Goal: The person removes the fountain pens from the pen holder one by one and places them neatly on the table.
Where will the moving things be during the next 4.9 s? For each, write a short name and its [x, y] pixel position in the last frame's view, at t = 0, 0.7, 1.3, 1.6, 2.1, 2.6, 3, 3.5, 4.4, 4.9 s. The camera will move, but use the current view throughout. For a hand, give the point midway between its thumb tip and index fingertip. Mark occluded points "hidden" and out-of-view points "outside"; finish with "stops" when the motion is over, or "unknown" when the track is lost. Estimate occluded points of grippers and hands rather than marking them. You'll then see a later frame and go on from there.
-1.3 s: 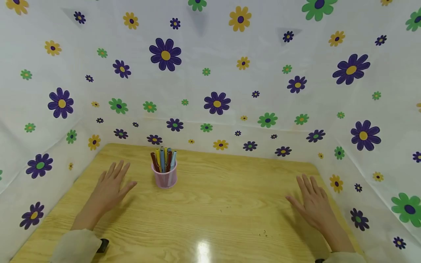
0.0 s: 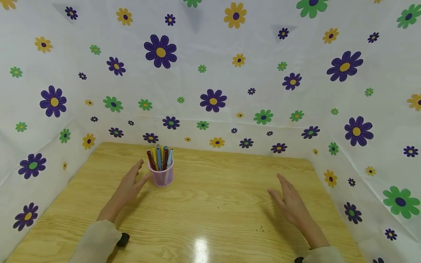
pink pen holder: [162, 174] [163, 174] [167, 175] [171, 178] [178, 183] [187, 189] [193, 194] [201, 201] [203, 205] [204, 206]
light blue fountain pen: [170, 160] [170, 159] [175, 161] [179, 164] [186, 169] [196, 176] [202, 181] [211, 190] [213, 192] [213, 193]
dark red fountain pen: [165, 161] [165, 161] [169, 163] [174, 166] [182, 170] [191, 177] [197, 183] [205, 190] [209, 193] [209, 194]
left hand: [149, 165] [159, 161] [163, 163] unknown
right hand: [273, 180] [260, 181] [248, 182] [243, 184] [236, 184] [229, 185] [222, 186] [216, 184] stops

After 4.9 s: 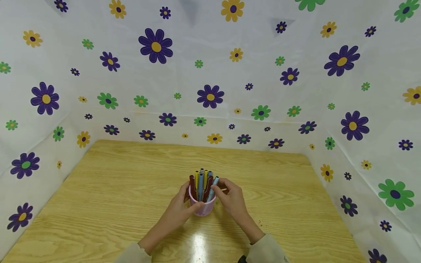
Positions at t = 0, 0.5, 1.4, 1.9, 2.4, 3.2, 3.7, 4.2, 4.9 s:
light blue fountain pen: [212, 190] [212, 190] [216, 186] [222, 180] [228, 172] [247, 162] [255, 165] [255, 173] [248, 183]
right hand: [213, 183] [214, 183] [219, 176] [225, 169] [233, 162] [252, 152] [259, 154] [259, 160] [250, 169]

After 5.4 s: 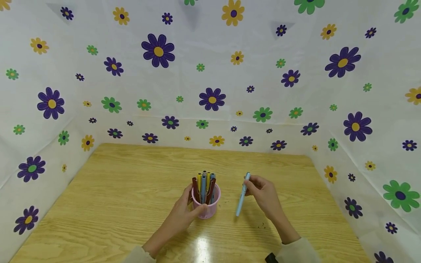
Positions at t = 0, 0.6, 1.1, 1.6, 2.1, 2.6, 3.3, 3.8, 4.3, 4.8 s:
light blue fountain pen: [243, 194] [235, 205] [232, 208] [230, 210] [230, 212] [229, 212] [226, 212] stops
right hand: [243, 179] [234, 187] [231, 190] [229, 192] [228, 194] [228, 194] [230, 189] [234, 177] [232, 174] [223, 177]

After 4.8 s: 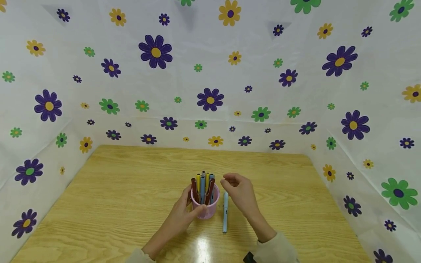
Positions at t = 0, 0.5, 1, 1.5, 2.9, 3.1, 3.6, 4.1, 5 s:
dark red fountain pen: [209, 193] [209, 193] [208, 194] [209, 194] [223, 179] [227, 175] [237, 174] [247, 178] [259, 181]
right hand: [222, 178] [214, 182] [212, 183] [211, 184] [230, 165] [235, 162] [245, 159] [254, 161] [264, 163]

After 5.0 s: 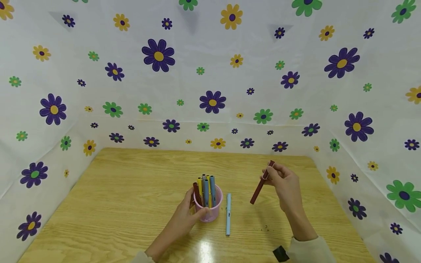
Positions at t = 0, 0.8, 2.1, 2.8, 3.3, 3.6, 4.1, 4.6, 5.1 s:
dark red fountain pen: [262, 183] [258, 191] [243, 207] [240, 211] [240, 213] stops
right hand: [266, 165] [260, 172] [243, 189] [240, 193] [240, 194] [239, 194] [240, 193] [240, 183] [233, 174]

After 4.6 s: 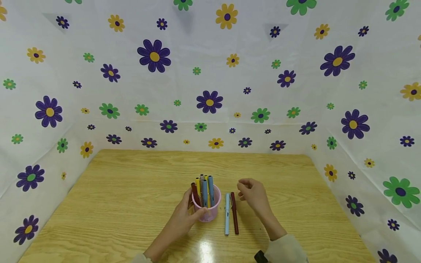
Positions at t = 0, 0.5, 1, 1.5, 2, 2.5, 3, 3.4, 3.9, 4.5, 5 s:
steel blue fountain pen: [211, 191] [211, 191] [211, 191] [211, 191] [212, 191] [212, 191] [214, 188] [217, 184] [224, 176] [236, 175] [245, 179]
right hand: [238, 182] [231, 174] [222, 174] [215, 176] [211, 180] [211, 180] [213, 177] [218, 172] [227, 163] [240, 160] [249, 163]

